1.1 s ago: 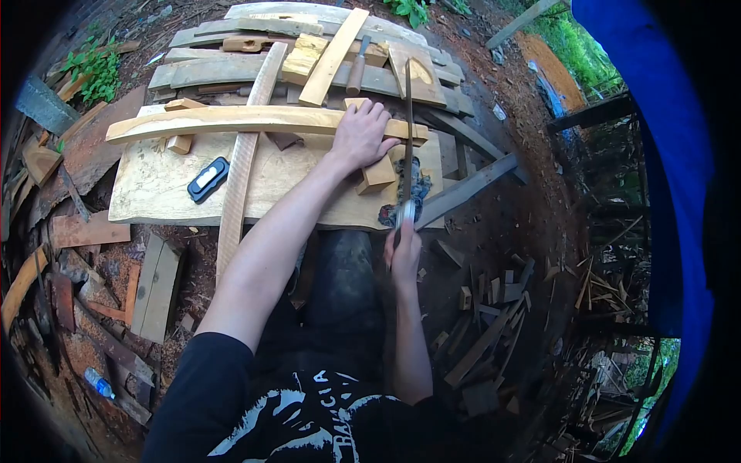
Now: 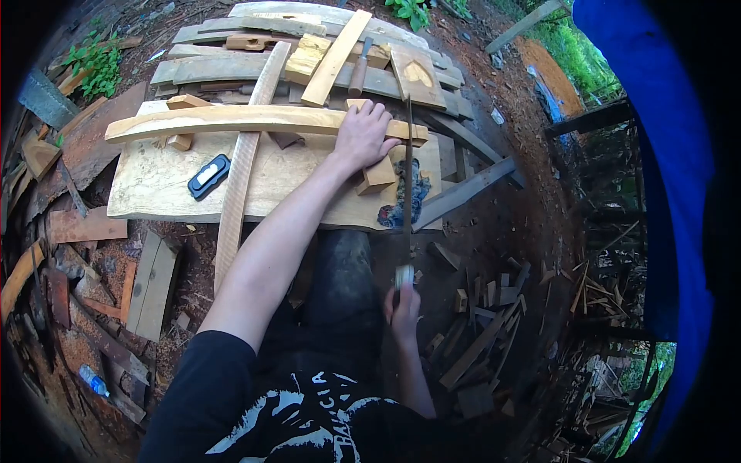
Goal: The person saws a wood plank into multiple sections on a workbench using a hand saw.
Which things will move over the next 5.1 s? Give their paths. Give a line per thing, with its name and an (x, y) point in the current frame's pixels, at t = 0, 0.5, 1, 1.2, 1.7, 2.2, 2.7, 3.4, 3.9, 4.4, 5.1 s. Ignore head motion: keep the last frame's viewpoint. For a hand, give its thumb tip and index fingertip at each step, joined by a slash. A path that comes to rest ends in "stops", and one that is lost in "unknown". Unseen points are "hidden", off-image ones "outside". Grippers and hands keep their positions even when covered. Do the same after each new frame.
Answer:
hand saw: (408, 214) (410, 149) (408, 216) (408, 242) (411, 138) (406, 228) (410, 135) (409, 151) (407, 201) (410, 151) (409, 235)
right hand: (407, 280)/(390, 300) (413, 201)/(394, 227) (407, 281)/(390, 303) (411, 308)/(394, 327) (417, 179)/(396, 206) (408, 294)/(390, 314) (415, 175)/(395, 203) (415, 203)/(396, 236) (406, 268)/(390, 289) (414, 202)/(396, 230) (412, 303)/(396, 324)

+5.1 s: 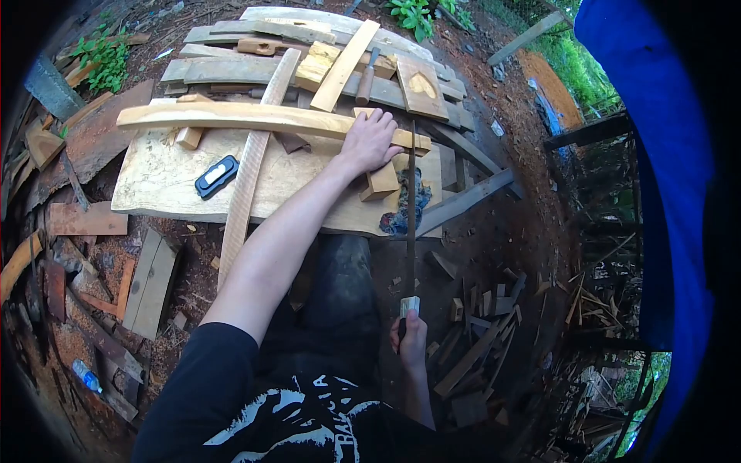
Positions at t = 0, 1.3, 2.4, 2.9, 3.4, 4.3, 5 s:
hand saw: (411, 241) (413, 181) (414, 154) (413, 198) (413, 158) (412, 185) (412, 249)
right hand: (412, 308)/(396, 328) (417, 238)/(398, 265) (415, 200)/(399, 229) (412, 263)/(396, 286) (414, 207)/(398, 233) (408, 249)/(395, 272) (412, 319)/(398, 338)

